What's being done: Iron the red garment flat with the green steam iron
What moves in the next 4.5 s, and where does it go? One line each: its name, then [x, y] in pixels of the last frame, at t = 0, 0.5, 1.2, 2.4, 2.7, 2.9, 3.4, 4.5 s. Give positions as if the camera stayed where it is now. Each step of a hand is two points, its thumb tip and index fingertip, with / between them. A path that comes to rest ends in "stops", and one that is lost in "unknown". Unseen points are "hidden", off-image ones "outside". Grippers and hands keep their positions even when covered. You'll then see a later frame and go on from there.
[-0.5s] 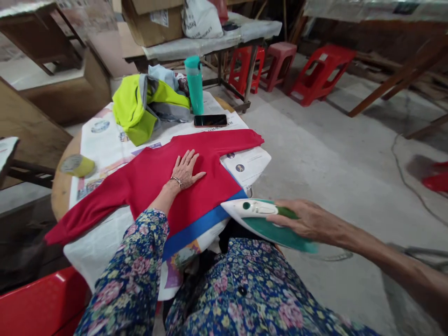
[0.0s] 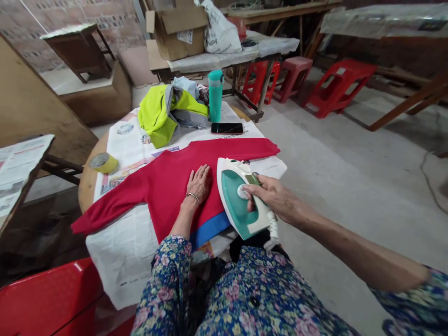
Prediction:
green and white steam iron: [242, 196] [247, 176] [245, 191] [263, 160] [286, 158] [268, 148] [229, 164] [251, 189]
left hand: [209, 178]/[209, 167] [221, 189]/[211, 167] [220, 189]/[210, 167] [221, 192]/[210, 167] [212, 186]/[210, 167] [214, 187]/[220, 172] [245, 216]/[245, 196] [231, 218]/[232, 207]
right hand: [238, 186]/[249, 191] [241, 162]/[253, 165] [239, 180]/[248, 181] [261, 144]/[265, 147] [277, 142]/[284, 145] [261, 133]/[272, 137] [219, 155]/[229, 157] [245, 181]/[253, 184]

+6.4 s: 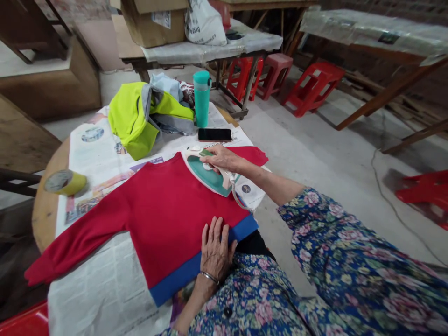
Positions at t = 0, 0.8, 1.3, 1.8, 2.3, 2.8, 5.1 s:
green and white steam iron: [207, 169] [235, 198] [218, 210] [190, 236] [171, 204] [169, 166] hidden
left hand: [229, 237]/[228, 225] [228, 235]/[226, 223] [228, 240]/[232, 236] [232, 243]/[236, 239] [236, 244]/[238, 240] [235, 243]/[236, 240] [232, 242]/[234, 240]
right hand: [197, 160]/[205, 161] [235, 192]/[241, 195] [215, 220]/[211, 216] [183, 248]/[179, 240] [155, 201]/[163, 199] [152, 160]/[159, 162] unknown

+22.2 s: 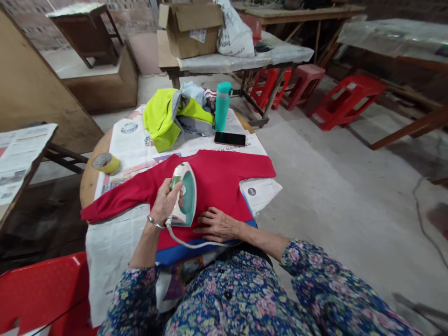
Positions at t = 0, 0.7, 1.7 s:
green and white steam iron: [183, 195] [174, 197] [175, 218]
left hand: [187, 181]/[177, 187] [175, 179]/[166, 188] [173, 203]/[164, 212]

